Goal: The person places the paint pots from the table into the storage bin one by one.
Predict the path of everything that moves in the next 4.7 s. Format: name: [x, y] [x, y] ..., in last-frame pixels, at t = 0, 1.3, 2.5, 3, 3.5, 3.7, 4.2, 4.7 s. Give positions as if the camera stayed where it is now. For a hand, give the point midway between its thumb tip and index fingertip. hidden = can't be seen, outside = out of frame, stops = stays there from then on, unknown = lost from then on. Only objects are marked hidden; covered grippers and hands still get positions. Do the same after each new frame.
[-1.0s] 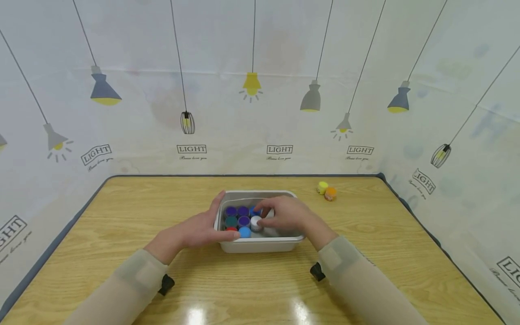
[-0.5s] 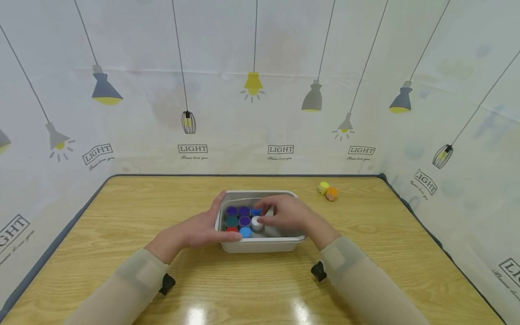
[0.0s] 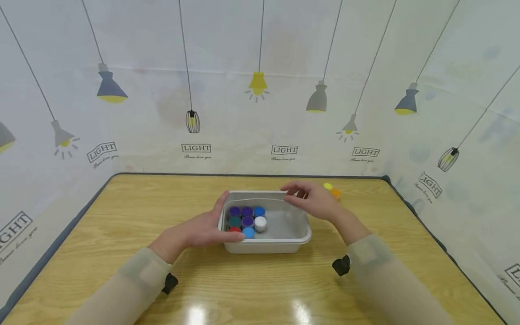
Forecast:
orange-lidded paint pot: [336, 194] [335, 195] [335, 198] [325, 198] [296, 200] [284, 205] [264, 211] [262, 219]
right hand: [282, 194] [332, 191] [329, 195] [321, 196] [295, 199] [285, 204] [265, 208] [263, 215]

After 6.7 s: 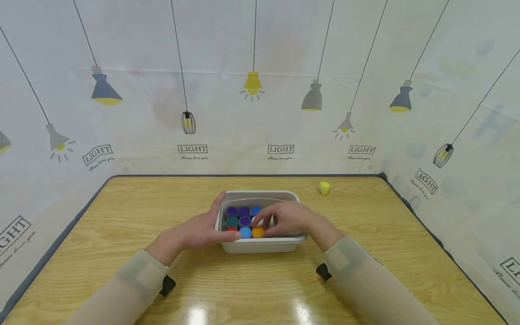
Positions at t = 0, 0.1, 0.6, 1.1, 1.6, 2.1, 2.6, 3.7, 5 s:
yellow-lidded paint pot: [324, 188] [324, 188] [324, 188] [324, 188] [324, 188] [324, 188] [324, 188] [322, 187] [293, 186]
right hand: [258, 229] [258, 228] [258, 226] [263, 210] [296, 198] [318, 193] [326, 186] [321, 185] [295, 186]

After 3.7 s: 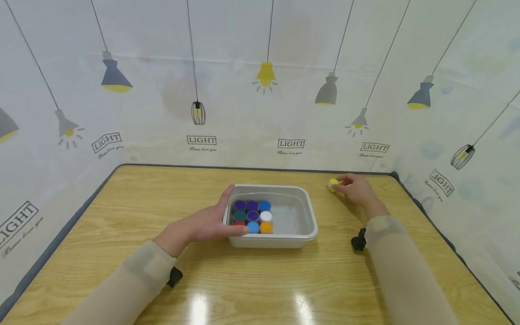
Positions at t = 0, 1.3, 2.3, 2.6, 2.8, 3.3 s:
yellow-lidded paint pot: [333, 185] [306, 183] [280, 204] [280, 209] stops
right hand: [331, 182] [306, 183] [281, 200] [279, 205] stops

